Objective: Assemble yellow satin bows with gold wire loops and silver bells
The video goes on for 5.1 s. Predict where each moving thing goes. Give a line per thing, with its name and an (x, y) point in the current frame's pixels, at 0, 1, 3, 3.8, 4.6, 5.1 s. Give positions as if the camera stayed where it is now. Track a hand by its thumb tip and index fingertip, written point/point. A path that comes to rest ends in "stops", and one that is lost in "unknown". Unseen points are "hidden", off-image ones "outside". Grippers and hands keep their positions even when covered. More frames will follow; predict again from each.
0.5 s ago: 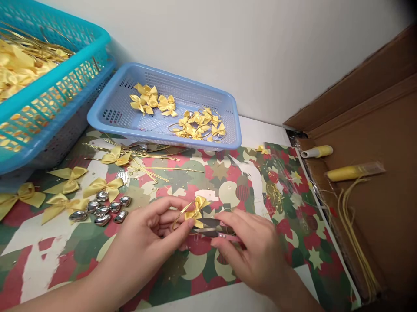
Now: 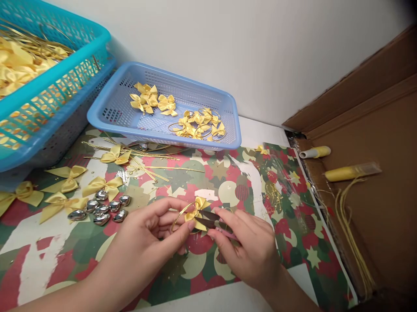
pink-handled thread snips: (220, 225) (217, 226) (252, 187) stops
thin gold wire: hidden hidden (179, 219) (174, 244) (170, 228) (173, 238)
left hand: (199, 223)/(194, 215) (198, 223)/(194, 215) (172, 284)/(179, 256) (179, 262)/(163, 250) (168, 230)/(175, 211) (179, 261)/(177, 231)
right hand: (214, 228)/(214, 213) (214, 227)/(213, 219) (196, 230)/(195, 238) (171, 260)/(171, 231) (173, 239)/(176, 239) (174, 239)/(174, 238)

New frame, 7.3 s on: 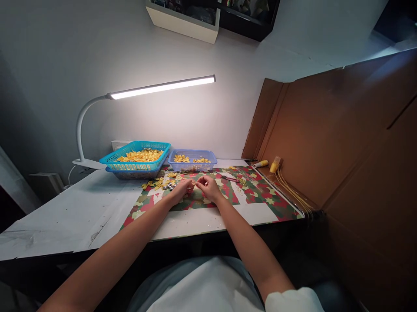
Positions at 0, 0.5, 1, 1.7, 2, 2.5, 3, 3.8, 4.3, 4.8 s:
left hand: (196, 177)/(194, 186) (195, 179)/(192, 186) (197, 179)/(192, 187) (200, 184)/(197, 187) (196, 181)/(194, 185) (199, 184)/(196, 190) (199, 187)/(196, 192) (196, 186)/(192, 191) (196, 185)/(193, 191) (194, 183)/(189, 189)

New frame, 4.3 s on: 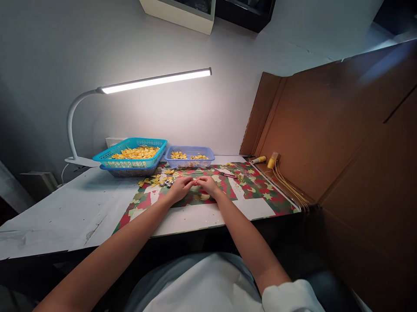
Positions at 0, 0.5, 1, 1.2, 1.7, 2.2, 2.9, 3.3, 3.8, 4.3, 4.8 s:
left hand: (194, 182)/(190, 188) (191, 180)/(186, 186) (189, 180)/(185, 186) (190, 180)/(186, 186) (191, 179)/(188, 185) (189, 179)/(185, 184) (187, 179)/(183, 185) (186, 179)/(183, 185) (194, 178)/(195, 181) stops
right hand: (196, 183)/(196, 186) (197, 182)/(199, 187) (197, 181)/(199, 186) (200, 179)/(198, 183) (196, 181)/(195, 185) (197, 182)/(197, 186) (198, 181)/(200, 186) (200, 179)/(201, 184) (196, 177)/(193, 180) (194, 181)/(193, 179) (200, 177)/(199, 178)

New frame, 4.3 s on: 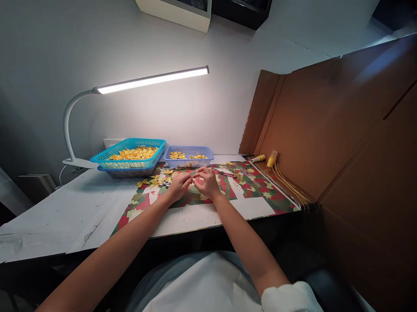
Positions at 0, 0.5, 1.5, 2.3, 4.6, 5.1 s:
pink-handled thread snips: (225, 172) (225, 172) (223, 173) (200, 179) (202, 176) (226, 172)
thin gold wire: (194, 175) (194, 178) (193, 175) (193, 173) (194, 184) hidden
right hand: (193, 181)/(192, 179) (199, 177)/(198, 178) (219, 167)/(218, 171) (198, 171)/(198, 182) (194, 182)/(201, 181) (223, 174)/(223, 173)

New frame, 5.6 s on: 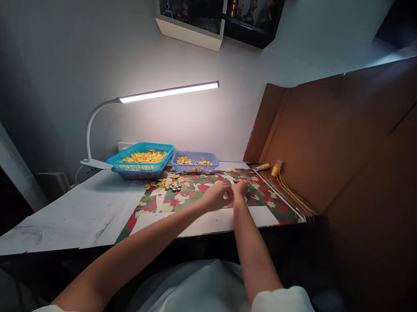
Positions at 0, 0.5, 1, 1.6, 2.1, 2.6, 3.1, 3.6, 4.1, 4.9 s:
thin gold wire: hidden hidden (221, 173) (214, 176) (222, 179) (219, 178) (205, 183) (204, 182) (206, 178) (204, 181)
yellow satin bow: hidden hidden hidden hidden hidden (193, 172) (202, 185) (204, 186) (205, 181) (204, 186)
right hand: (235, 177)/(239, 176) (240, 179)/(237, 177) (229, 173)/(227, 174) (220, 170)/(220, 176) (233, 169)/(231, 179) (225, 171)/(226, 179) (207, 181)/(216, 181) (206, 183)/(217, 180) (207, 177)/(218, 180) (203, 181)/(216, 181)

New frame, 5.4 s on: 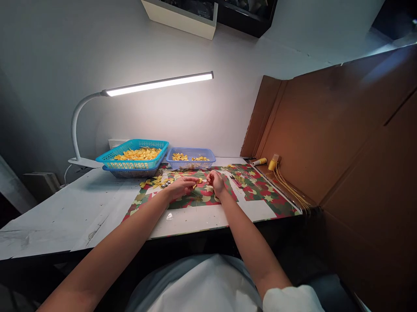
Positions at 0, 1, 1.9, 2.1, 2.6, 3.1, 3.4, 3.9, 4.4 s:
right hand: (210, 169)/(212, 178) (198, 180)/(197, 180) stops

